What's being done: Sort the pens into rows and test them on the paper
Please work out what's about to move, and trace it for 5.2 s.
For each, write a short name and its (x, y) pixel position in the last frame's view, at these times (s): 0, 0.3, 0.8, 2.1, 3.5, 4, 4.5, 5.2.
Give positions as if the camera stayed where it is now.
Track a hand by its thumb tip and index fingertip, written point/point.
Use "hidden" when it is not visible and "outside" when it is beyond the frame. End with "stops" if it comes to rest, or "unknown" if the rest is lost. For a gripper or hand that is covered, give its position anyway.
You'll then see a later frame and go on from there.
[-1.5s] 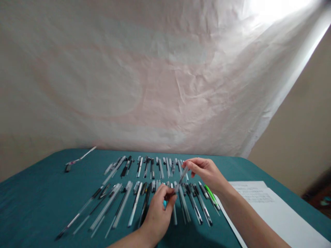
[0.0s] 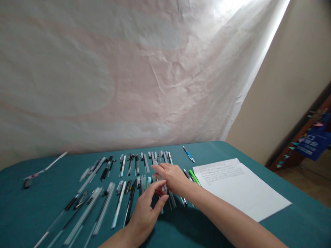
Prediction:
clear grey pen: (164, 186) (189, 153) (230, 176) (233, 178) (234, 179) (237, 178) (218, 203) (173, 198)
left hand: (164, 196)/(164, 183) (168, 205)/(172, 196) (176, 223)/(183, 221) (180, 226)/(184, 230) (180, 224)/(183, 228) (179, 225)/(181, 229) (179, 236)/(187, 217) (174, 229)/(177, 226)
right hand: (156, 175)/(153, 169) (177, 153)/(174, 151) (217, 178)/(216, 177) (219, 180)/(223, 185) (220, 181)/(223, 185) (221, 177)/(223, 184) (206, 190)/(202, 188) (168, 185)/(168, 187)

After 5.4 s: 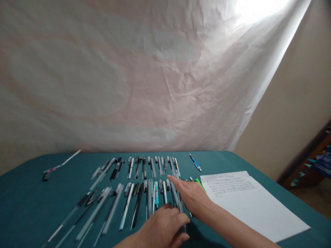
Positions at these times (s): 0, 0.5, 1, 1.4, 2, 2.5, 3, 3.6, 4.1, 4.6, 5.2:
clear grey pen: (181, 205) (181, 190) (197, 157) (197, 159) stops
green pen barrel: (199, 183) (199, 183) (199, 183) (199, 183) (199, 183) (199, 183) (202, 184) (190, 199) (182, 198) (184, 201) (183, 203)
thin pen refill: (205, 198) (205, 198) (205, 198) (205, 198) (205, 198) (205, 198) (205, 198) (205, 198) (207, 190) (206, 179) (191, 177)
left hand: (187, 237)/(188, 226) (181, 224)/(185, 207) (176, 217)/(180, 205) (176, 216)/(180, 209) (178, 215)/(182, 211) (178, 215)/(182, 214) (182, 217)/(186, 215) (195, 204)/(197, 203) (185, 202)/(186, 197) (188, 206)/(189, 200) (187, 208)/(188, 203)
right hand: (178, 190)/(171, 180) (177, 178)/(177, 181) (196, 159)/(197, 160) (197, 162)/(199, 163) (196, 160)/(198, 162) (198, 178)/(199, 174) (204, 187)/(203, 182) (194, 210)/(193, 209) (210, 196)/(208, 187) (212, 191)/(207, 182) (190, 191)/(189, 192)

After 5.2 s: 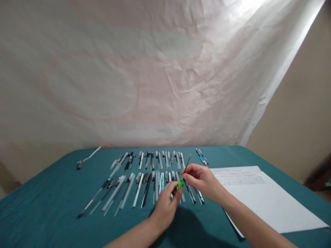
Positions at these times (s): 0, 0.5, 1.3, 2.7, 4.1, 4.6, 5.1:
grey pen grip with white tip: (198, 176) (198, 176) (198, 176) (198, 176) (198, 176) (197, 175) (202, 158)
thin pen refill: (186, 166) (182, 173) (186, 173) (187, 176) stops
right hand: (183, 176)/(183, 177) (203, 170)/(203, 172) (203, 178)/(205, 181) (196, 164)/(193, 162) (200, 166)/(196, 165) (198, 177)/(199, 175) (200, 162)/(200, 161)

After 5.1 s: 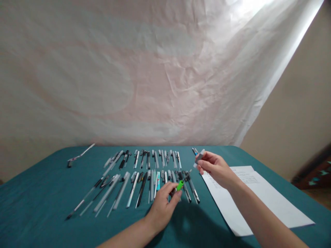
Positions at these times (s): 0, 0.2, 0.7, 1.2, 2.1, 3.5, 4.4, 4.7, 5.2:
grey pen grip with white tip: (200, 157) (198, 159) (187, 169) (185, 174) (188, 176) (186, 177) (184, 174) stops
right hand: (199, 162)/(198, 160) (197, 164)/(196, 162) (187, 176)/(183, 172) (185, 181)/(182, 178) (184, 178)/(186, 182) (188, 171)/(191, 178) (186, 171)/(184, 173) (186, 170)/(184, 174) (185, 170)/(180, 173)

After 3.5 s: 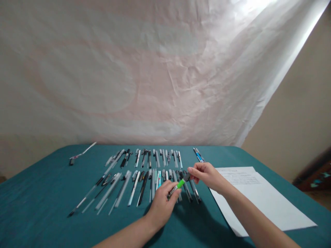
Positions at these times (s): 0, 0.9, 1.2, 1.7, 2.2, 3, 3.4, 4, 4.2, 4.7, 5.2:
green pen barrel: (178, 186) (178, 185) (178, 184) (177, 184) (182, 183) (187, 188) (186, 184) (245, 176) (248, 180) (247, 183) (247, 183)
grey pen grip with white tip: (188, 176) (186, 173) (186, 174) (185, 173) (189, 166) (186, 168) (186, 163) (228, 174) (232, 181) (233, 184) (232, 185)
left hand: (180, 189)/(183, 188) (179, 187)/(183, 189) (180, 187)/(183, 188) (178, 187)/(181, 193) (184, 195)/(182, 178) (191, 209)/(192, 205) (189, 205)/(191, 194) (190, 203)/(193, 196) (191, 202)/(193, 197) stops
right hand: (190, 170)/(193, 178) (189, 170)/(186, 172) (188, 169)/(186, 173) (187, 170)/(182, 172) (189, 166)/(185, 168) (186, 170)/(181, 172) (188, 169)/(182, 166) (230, 175)/(226, 176) (231, 179)/(231, 183) (231, 182)/(235, 187) (232, 182)/(235, 187)

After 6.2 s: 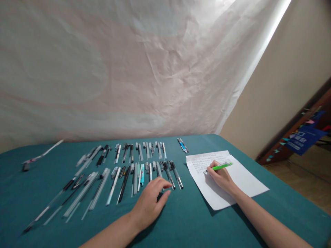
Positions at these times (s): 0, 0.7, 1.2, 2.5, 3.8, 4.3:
green pen barrel: (221, 167) (222, 166) (212, 183) (165, 166) (185, 147) (185, 147)
grey pen grip with white tip: (209, 170) (210, 170) (201, 170) (162, 149) (181, 141) (181, 141)
left hand: (170, 192)/(174, 190) (169, 194)/(173, 191) (168, 200)/(173, 192) (166, 198)/(167, 181) (161, 192)/(165, 186) (162, 191)/(167, 186)
right hand: (209, 168)/(212, 172) (209, 168)/(211, 172) (199, 172)/(196, 170) (164, 159)/(163, 162) (178, 158)/(178, 158) (177, 172)/(176, 165)

